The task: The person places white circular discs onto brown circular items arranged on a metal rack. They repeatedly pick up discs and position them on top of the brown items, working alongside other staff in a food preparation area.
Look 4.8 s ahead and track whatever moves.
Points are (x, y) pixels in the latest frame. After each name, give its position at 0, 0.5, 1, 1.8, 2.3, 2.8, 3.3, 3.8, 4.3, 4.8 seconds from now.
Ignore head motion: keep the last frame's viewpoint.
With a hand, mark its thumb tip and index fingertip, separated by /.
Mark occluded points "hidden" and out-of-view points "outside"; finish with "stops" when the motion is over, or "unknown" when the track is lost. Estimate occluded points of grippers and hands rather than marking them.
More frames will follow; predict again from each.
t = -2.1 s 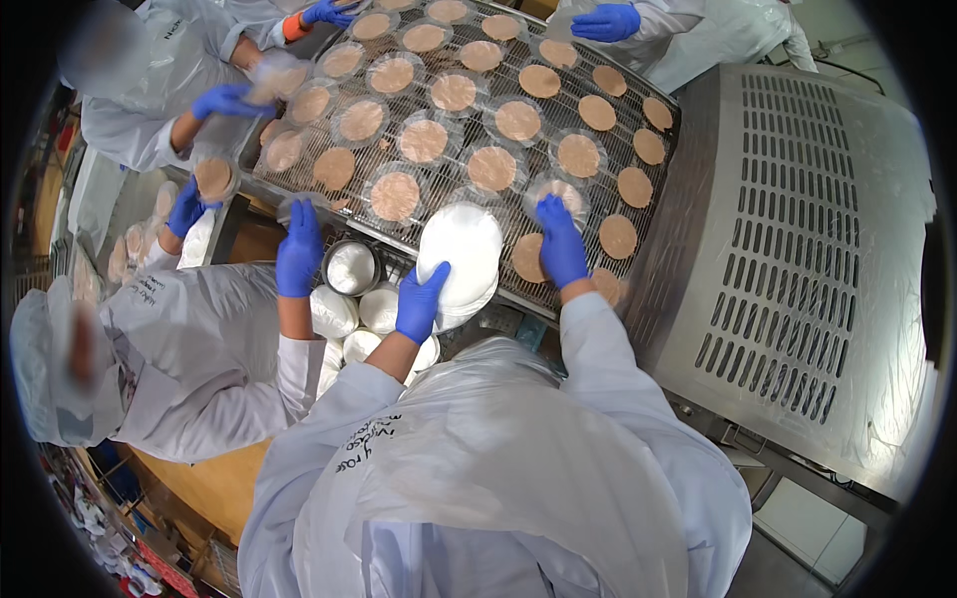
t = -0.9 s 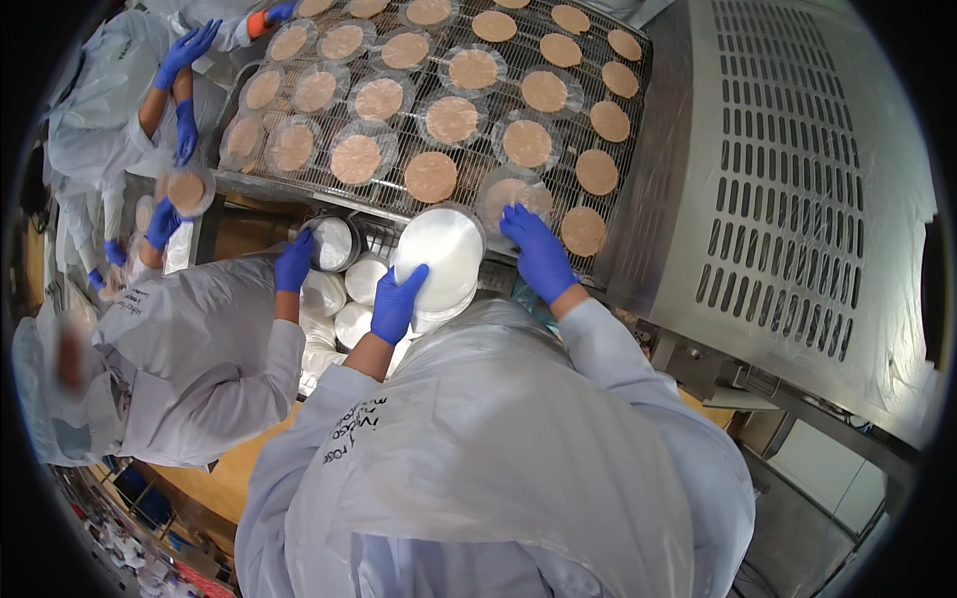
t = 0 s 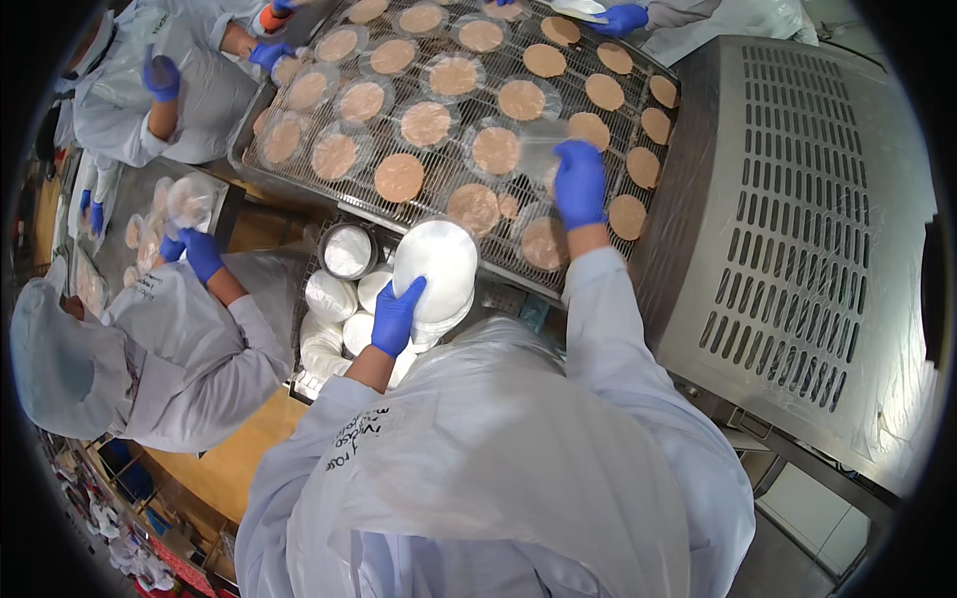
stack of white discs: (437, 274) (539, 258) (462, 229) (434, 255) (376, 233) (467, 243) (434, 225) (442, 244) (429, 264) (452, 254)
thin translucent disc: (485, 133) (327, 63) stops
thin translucent disc: (541, 149) (335, 22) stops
thin translucent disc: hidden (526, 198) (501, 77) stops
thin translucent disc: hidden hidden hidden (427, 208) (329, 128) stops
thin translucent disc: hidden hidden hidden hidden hidden (604, 101) (455, 46) stops
thin translucent disc: hidden hidden hidden hidden hidden hidden (567, 96) (525, 71) stops
thin translucent disc: hidden hidden hidden hidden hidden hidden hidden (431, 164) (322, 100) (322, 100)
left hand: (428, 281)/(428, 274) (524, 260)/(518, 253) (445, 234)/(443, 228) (415, 259)/(414, 254) (360, 244)/(365, 241) (456, 248)/(451, 241) (426, 234)/(425, 229) (428, 243)/(427, 236) (415, 268)/(415, 264) (443, 255)/(440, 248)
right hand: (563, 162)/(560, 155) (581, 216)/(573, 200) (510, 169)/(515, 156) (470, 213)/(468, 203) (481, 219)/(474, 196) (587, 111)/(584, 107) (571, 139)/(567, 127) (479, 205)/(482, 203) (515, 242)/(503, 226) (553, 143)/(553, 139)

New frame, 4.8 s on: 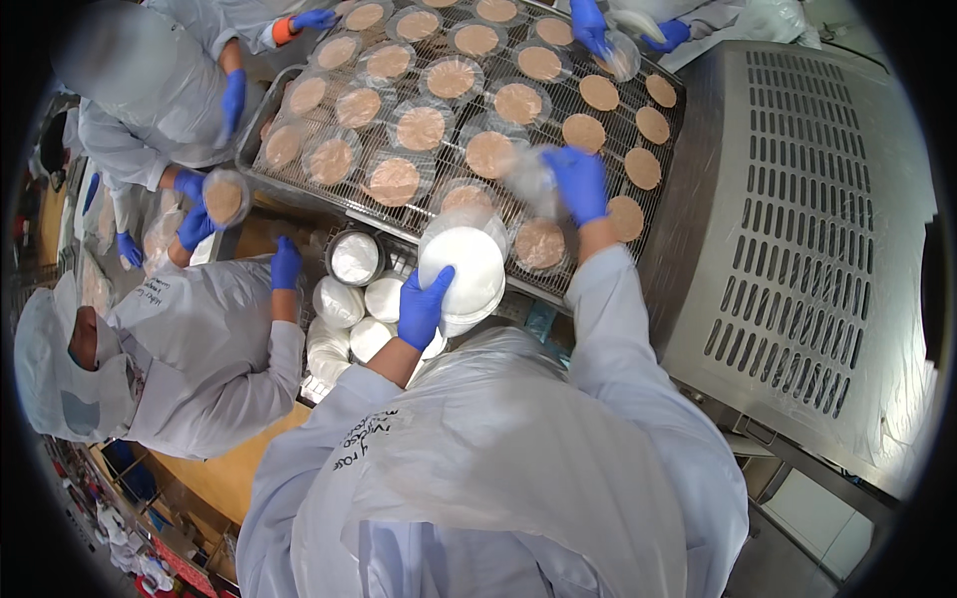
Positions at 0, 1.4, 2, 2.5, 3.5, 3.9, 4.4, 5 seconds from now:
stack of white discs: (462, 269) (455, 294) (478, 266) (467, 245) (466, 237) (471, 237) (459, 253) (424, 251)
thin translucent disc: (531, 176) (349, 89) (349, 89) (349, 89) (349, 89) (349, 89) (349, 89) hidden
thin translucent disc: hidden (533, 207) (500, 133) stops
thin translucent disc: hidden hidden (492, 198) (379, 157) stops
thin translucent disc: hidden hidden hidden hidden hidden (588, 152) (524, 101) (524, 101)
thin translucent disc: hidden hidden hidden hidden hidden hidden (481, 201) (501, 148)
left hand: (454, 270)/(451, 262) (444, 295)/(445, 289) (465, 262)/(464, 255) (458, 241)/(454, 233) (453, 231)/(451, 225) (457, 240)/(455, 233) (445, 247)/(443, 240) (409, 246)/(409, 243)
right hand: (559, 163)/(560, 158) (540, 234)/(531, 215) (506, 232)/(508, 221) (562, 157)/(557, 143) (528, 191)/(534, 183) (600, 150)/(598, 142) (494, 209)/(498, 192) (536, 253)/(522, 239)

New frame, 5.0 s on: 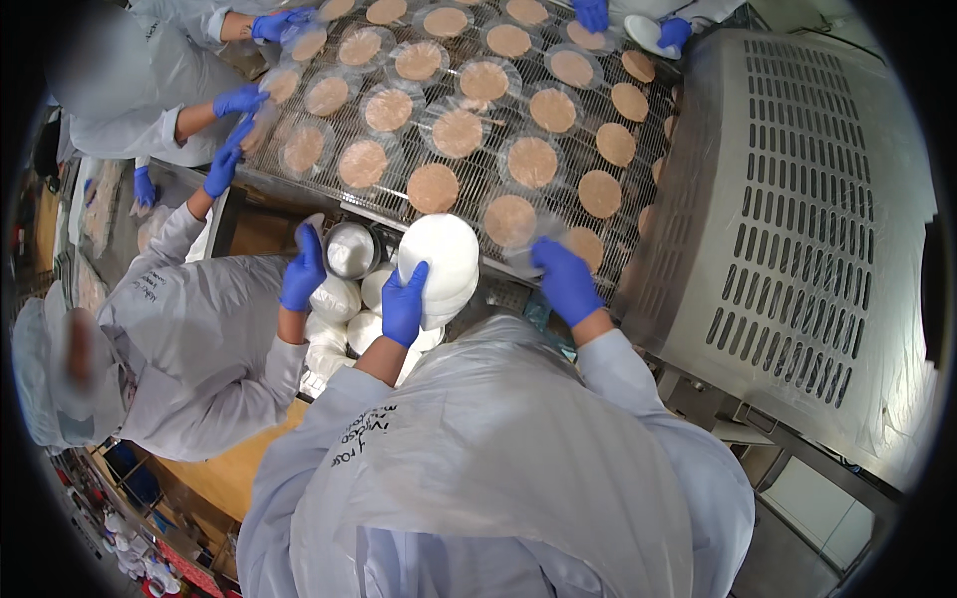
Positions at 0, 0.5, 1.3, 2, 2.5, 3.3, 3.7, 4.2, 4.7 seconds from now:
stack of white discs: (438, 268) (451, 272) (487, 256) (479, 272) (512, 278) (490, 374) (491, 398) (460, 380) (434, 381)
thin translucent disc: hidden (567, 184) (541, 170) (541, 170) (541, 170) (541, 170) (541, 170) hidden hidden
thin translucent disc: hidden hidden (628, 147) (606, 145) (606, 145) hidden hidden hidden hidden
thin translucent disc: hidden hidden hidden (636, 275) (567, 258) (567, 258) (567, 258) (567, 258) hidden
left hand: (424, 264)/(422, 259) (453, 283)/(447, 275) (484, 268)/(480, 261) (513, 293)/(507, 287) (583, 317)/(572, 307) (486, 430)/(480, 417) (475, 464)/(469, 454) (444, 523)/(442, 518) (485, 564)/(485, 561)
right hand: (549, 266)/(535, 252) (567, 197)/(559, 185) (646, 148)/(645, 143) (638, 294)/(631, 278) (658, 194)/(656, 178) (490, 413)/(484, 402) (481, 443)/(473, 433) (454, 463)/(451, 453) (453, 517)/(454, 514)

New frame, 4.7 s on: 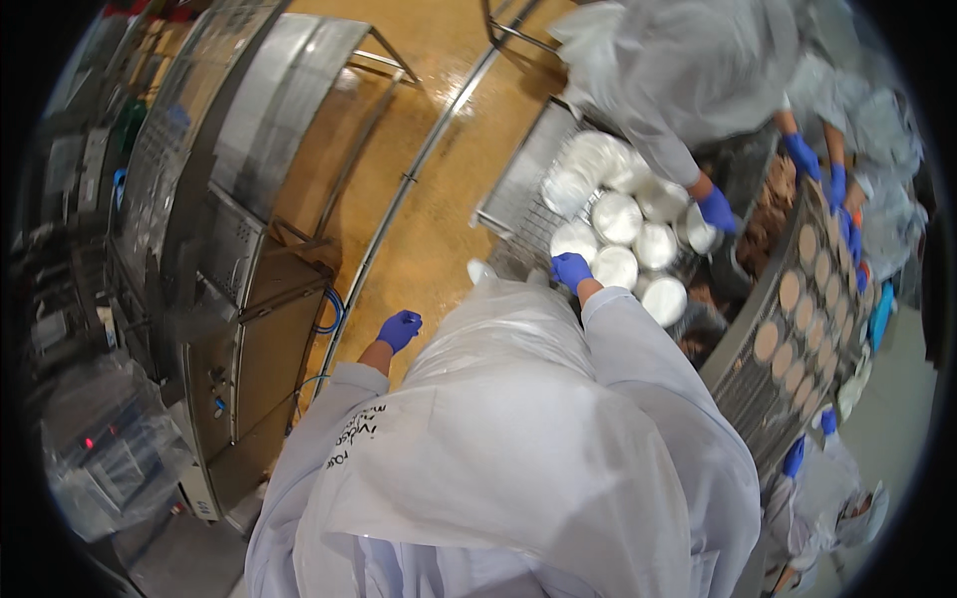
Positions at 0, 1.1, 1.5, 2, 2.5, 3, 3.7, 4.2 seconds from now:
left hand: (421, 320)/(421, 318) (264, 155)/(265, 160) (267, 27)/(269, 31) outside outside outside outside outside
right hand: (548, 260)/(547, 261) (330, 85)/(339, 87) (275, 4)/(283, 4) outside outside outside outside outside

